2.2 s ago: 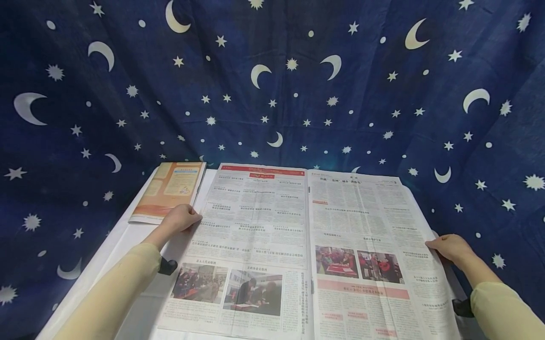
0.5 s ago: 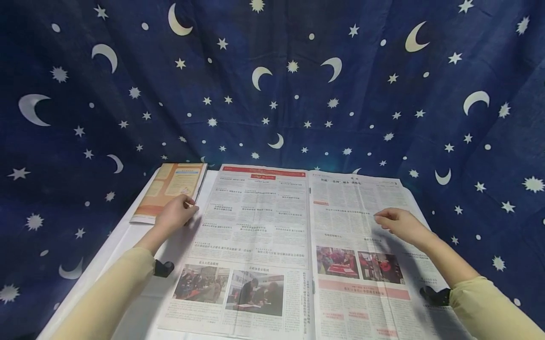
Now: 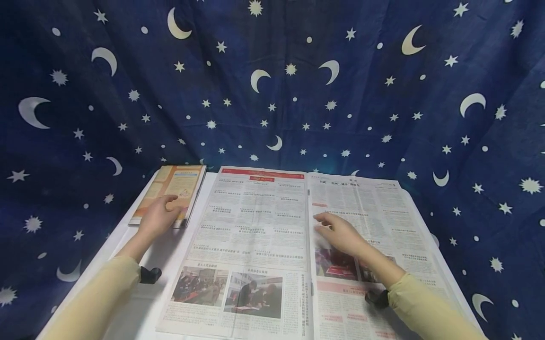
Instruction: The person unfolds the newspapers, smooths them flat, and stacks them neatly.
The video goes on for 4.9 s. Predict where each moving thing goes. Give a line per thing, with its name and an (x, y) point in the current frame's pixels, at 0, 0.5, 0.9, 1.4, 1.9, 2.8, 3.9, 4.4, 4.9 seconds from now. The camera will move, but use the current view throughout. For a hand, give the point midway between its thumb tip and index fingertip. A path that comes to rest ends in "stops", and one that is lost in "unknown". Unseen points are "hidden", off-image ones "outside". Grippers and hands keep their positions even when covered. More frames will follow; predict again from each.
newspaper with orange back page: (171, 194) (171, 194) (172, 196) (173, 195) (173, 195) (172, 195) (199, 177) (232, 181) (258, 196)
left hand: (177, 202) (139, 208) (133, 209) (137, 208) (135, 212) (136, 210) (165, 197) (197, 199) (227, 211)
right hand: (317, 223) (259, 228) (237, 227) (225, 224) (214, 225) (212, 227) (226, 205) (250, 198) (282, 206)

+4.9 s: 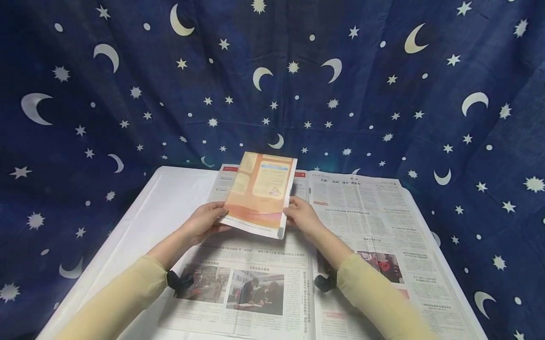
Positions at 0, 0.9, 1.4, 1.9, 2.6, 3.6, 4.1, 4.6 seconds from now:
newspaper with orange back page: (260, 194) (306, 222) (315, 231) (312, 232) (312, 230) (295, 223) (284, 225) (282, 227)
left hand: (229, 209) (283, 245) (288, 258) (284, 246) (293, 248) (278, 203) (250, 210) (229, 213)
right hand: (284, 205) (334, 230) (341, 238) (343, 240) (342, 231) (295, 204) (300, 212) (347, 215)

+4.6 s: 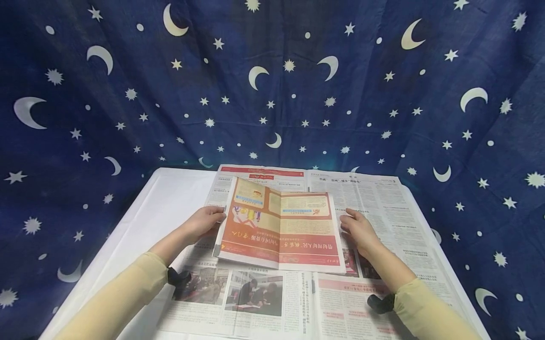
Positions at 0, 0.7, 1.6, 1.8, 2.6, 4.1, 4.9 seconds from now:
newspaper with orange back page: (280, 227) (291, 230) (299, 240) (300, 240) (302, 237) (298, 222) (306, 241)
left hand: (227, 213) (237, 226) (240, 233) (241, 231) (246, 221) (247, 205) (251, 214)
right hand: (346, 214) (347, 223) (359, 232) (360, 231) (358, 223) (357, 196) (361, 209)

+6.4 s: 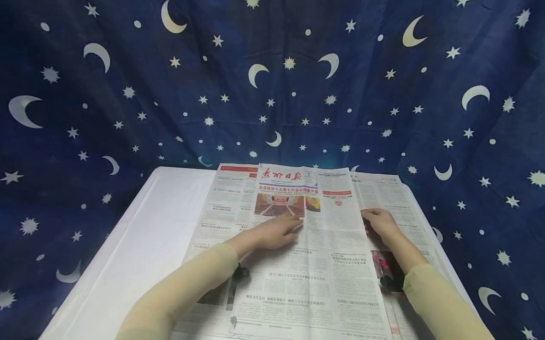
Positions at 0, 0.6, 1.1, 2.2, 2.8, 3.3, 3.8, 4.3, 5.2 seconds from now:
left hand: (301, 228) (313, 240) (321, 232) (324, 223) (324, 221) (324, 221) (326, 221) (328, 222) (325, 214)
right hand: (366, 215) (359, 215) (347, 214) (329, 217) (322, 223) (323, 228) (324, 227) (329, 224) (350, 224)

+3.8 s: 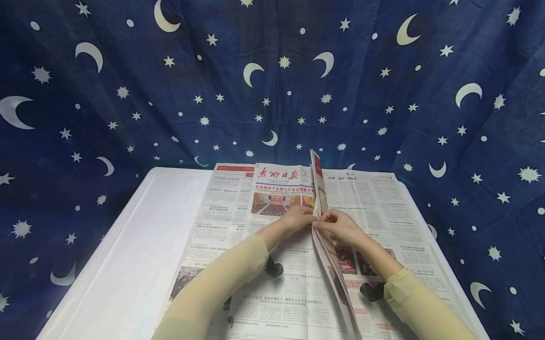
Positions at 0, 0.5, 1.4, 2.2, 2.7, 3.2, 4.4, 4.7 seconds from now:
newspaper with orange back page: (305, 247) (305, 248) (311, 247) (309, 243) (303, 241) (291, 239) stops
left hand: (322, 220) (325, 220) (321, 213) (283, 193) (254, 185) (224, 178) (185, 185) (183, 189)
right hand: (320, 225) (326, 222) (347, 222) (361, 225) (370, 224) (382, 221) (415, 222) (420, 222)

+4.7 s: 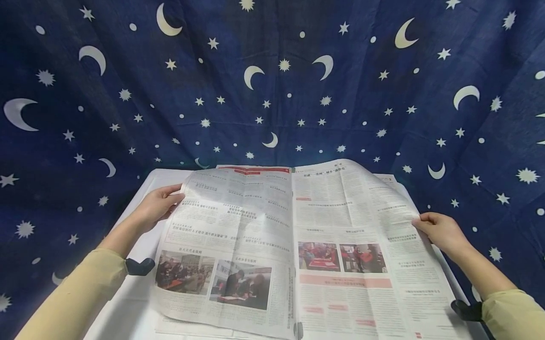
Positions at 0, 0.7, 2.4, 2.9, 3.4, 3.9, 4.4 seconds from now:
newspaper with orange back page: (294, 242) (300, 244) (304, 244) stops
left hand: (184, 190) (189, 214) (191, 225) stops
right hand: (419, 223) (423, 229) (426, 242) (428, 243) (430, 242) stops

